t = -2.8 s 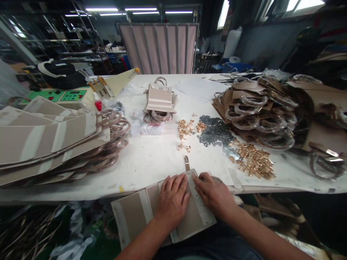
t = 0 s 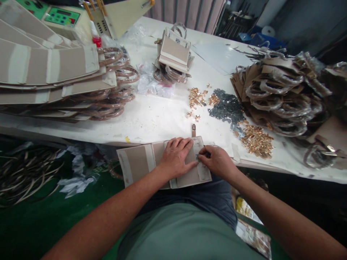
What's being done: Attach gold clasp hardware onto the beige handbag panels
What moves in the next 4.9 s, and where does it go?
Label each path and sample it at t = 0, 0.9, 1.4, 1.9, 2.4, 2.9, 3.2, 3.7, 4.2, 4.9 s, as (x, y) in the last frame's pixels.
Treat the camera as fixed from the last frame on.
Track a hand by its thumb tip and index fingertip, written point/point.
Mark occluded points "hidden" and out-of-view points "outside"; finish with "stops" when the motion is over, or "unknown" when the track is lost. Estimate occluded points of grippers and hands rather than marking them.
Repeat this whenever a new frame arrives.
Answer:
beige handbag panel with handles: (164, 163) (164, 162) (165, 162) (164, 161) (165, 162) (164, 163) (163, 164) (162, 165) (162, 158) (164, 154)
right hand: (200, 156)/(200, 157) (206, 159)/(202, 160) (202, 161)/(200, 162) (203, 161)/(203, 164) (204, 161)/(202, 162) (201, 157)/(199, 157) (201, 156)/(202, 158) (202, 152)/(200, 150) (224, 113)/(223, 111) (232, 126)/(229, 122)

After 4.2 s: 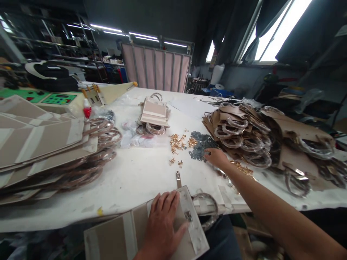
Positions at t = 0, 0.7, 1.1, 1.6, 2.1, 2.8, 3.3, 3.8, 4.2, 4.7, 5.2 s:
beige handbag panel with handles: (147, 231) (149, 225) (147, 237) (150, 242) (149, 244) (149, 244) (148, 244) (150, 240) (152, 241) (153, 241) (157, 243)
small dark metal backing plate: hidden (215, 163) (215, 163) (184, 192) stops
small dark-handled hand tool: hidden hidden hidden hidden hidden hidden hidden (200, 199) (192, 190) (188, 189) (188, 184)
left hand: (182, 219)/(180, 195) (182, 216)/(181, 193) (185, 220)/(181, 195) (189, 226)/(181, 195) (188, 225)/(181, 196) (183, 208)/(183, 196) (181, 202)/(184, 197) (181, 199)/(184, 197) (182, 197)/(184, 194) (182, 197)/(182, 194) (180, 193)/(175, 199)
right hand: (205, 156)/(204, 153) (217, 166)/(214, 163) (215, 165)/(216, 167) (185, 196)/(187, 201) (185, 197)/(189, 201) (186, 195)/(190, 200) (187, 196)/(189, 199) (196, 174)/(198, 180) (196, 166)/(201, 177) (189, 167)/(196, 180) (181, 172)/(189, 187)

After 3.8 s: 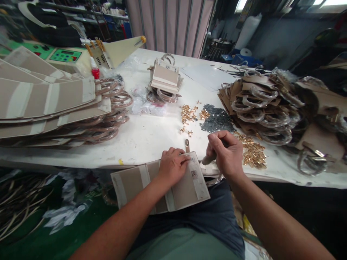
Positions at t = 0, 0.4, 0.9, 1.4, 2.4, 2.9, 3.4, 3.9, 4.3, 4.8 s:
beige handbag panel with handles: (160, 185) (162, 186) (163, 185) (166, 187) (168, 190) (169, 192) (169, 188) (169, 190) (168, 186) (169, 185)
small dark-handled hand tool: (209, 158) (201, 152) (197, 150) (198, 146) (195, 149) (195, 150) (196, 148) (200, 152) (201, 150) (202, 148)
left hand: (188, 161)/(191, 159) (188, 159)/(191, 157) (189, 159)/(189, 157) (187, 155)/(182, 160) (186, 156)/(182, 159) (187, 156)/(183, 159) (186, 154)/(182, 159) (186, 155)/(183, 155) (204, 219)/(202, 183) (199, 207)/(201, 180)
right hand: (209, 136)/(209, 143) (208, 131)/(211, 142) (201, 132)/(206, 144) (192, 135)/(198, 149) (188, 141)/(195, 153) (189, 140)/(196, 152) (196, 137)/(204, 150) (193, 140)/(201, 151) stops

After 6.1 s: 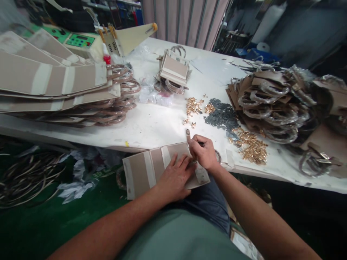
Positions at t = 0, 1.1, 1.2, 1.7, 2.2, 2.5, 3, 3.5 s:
beige handbag panel with handles: (165, 170) (167, 167) (166, 169) (165, 171) (158, 184) (187, 182) (207, 173) (194, 179)
small dark-handled hand tool: (198, 148) (208, 151) (208, 150) hidden hidden hidden hidden hidden
left hand: (190, 190)/(197, 165) (191, 190)/(196, 167) (191, 190)/(197, 167) (192, 185)/(199, 171) (106, 172)/(117, 135) (138, 164)/(132, 132) (180, 146)/(179, 133) (125, 131)/(173, 129)
right hand: (188, 141)/(195, 152) (201, 142)/(207, 155) (206, 142)/(210, 155) (246, 165)/(246, 182) (230, 152)/(224, 132) (243, 139)/(252, 114) (268, 125)/(242, 124) (216, 140)/(205, 145)

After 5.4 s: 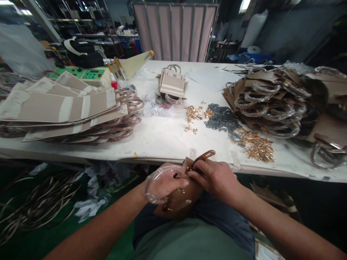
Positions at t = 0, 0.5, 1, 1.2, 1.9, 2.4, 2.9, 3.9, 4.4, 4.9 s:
beige handbag panel with handles: (180, 195) (183, 199) (185, 198) (186, 196) (181, 184) (190, 177) (194, 172) (197, 160) (206, 161) (238, 188)
left hand: (190, 183)/(187, 187) (193, 193)/(185, 201) unknown
right hand: (191, 172)/(196, 173) (194, 181)/(200, 184) (194, 177)/(199, 186) (192, 176)/(198, 186) (201, 161)/(203, 170) (203, 155)/(203, 164) (210, 150)/(207, 157) (196, 174)/(200, 151) (207, 168)/(219, 132) (267, 127)/(248, 95)

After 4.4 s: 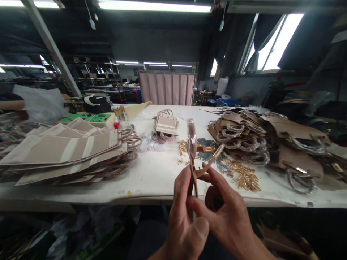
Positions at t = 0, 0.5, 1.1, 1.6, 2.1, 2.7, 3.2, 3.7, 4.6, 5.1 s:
beige handbag panel with handles: (194, 189) (214, 207) (210, 215) (214, 202) (218, 201) (213, 198) (213, 202) (212, 208) (222, 212) (223, 210)
small dark metal backing plate: hidden (188, 168) (185, 206) (189, 198) (188, 196) (187, 197) (187, 200) (187, 199) (188, 203) (190, 204)
small dark metal backing plate: hidden (216, 154) (181, 225) (187, 215) (188, 213) (187, 211) (186, 216) (187, 216) (187, 222) (189, 222)
small dark-handled hand tool: hidden hidden hidden (202, 171) (195, 184) (191, 182) (182, 181) (182, 180) (202, 193) hidden
right hand: (195, 195)/(200, 166) (224, 162)/(215, 140) (198, 189)/(188, 183) (198, 161)/(199, 161) (202, 170)/(201, 176) (186, 176)/(192, 186) (174, 177)/(181, 187) (186, 172)/(193, 184) (197, 191)/(194, 189) (196, 193)/(193, 188)

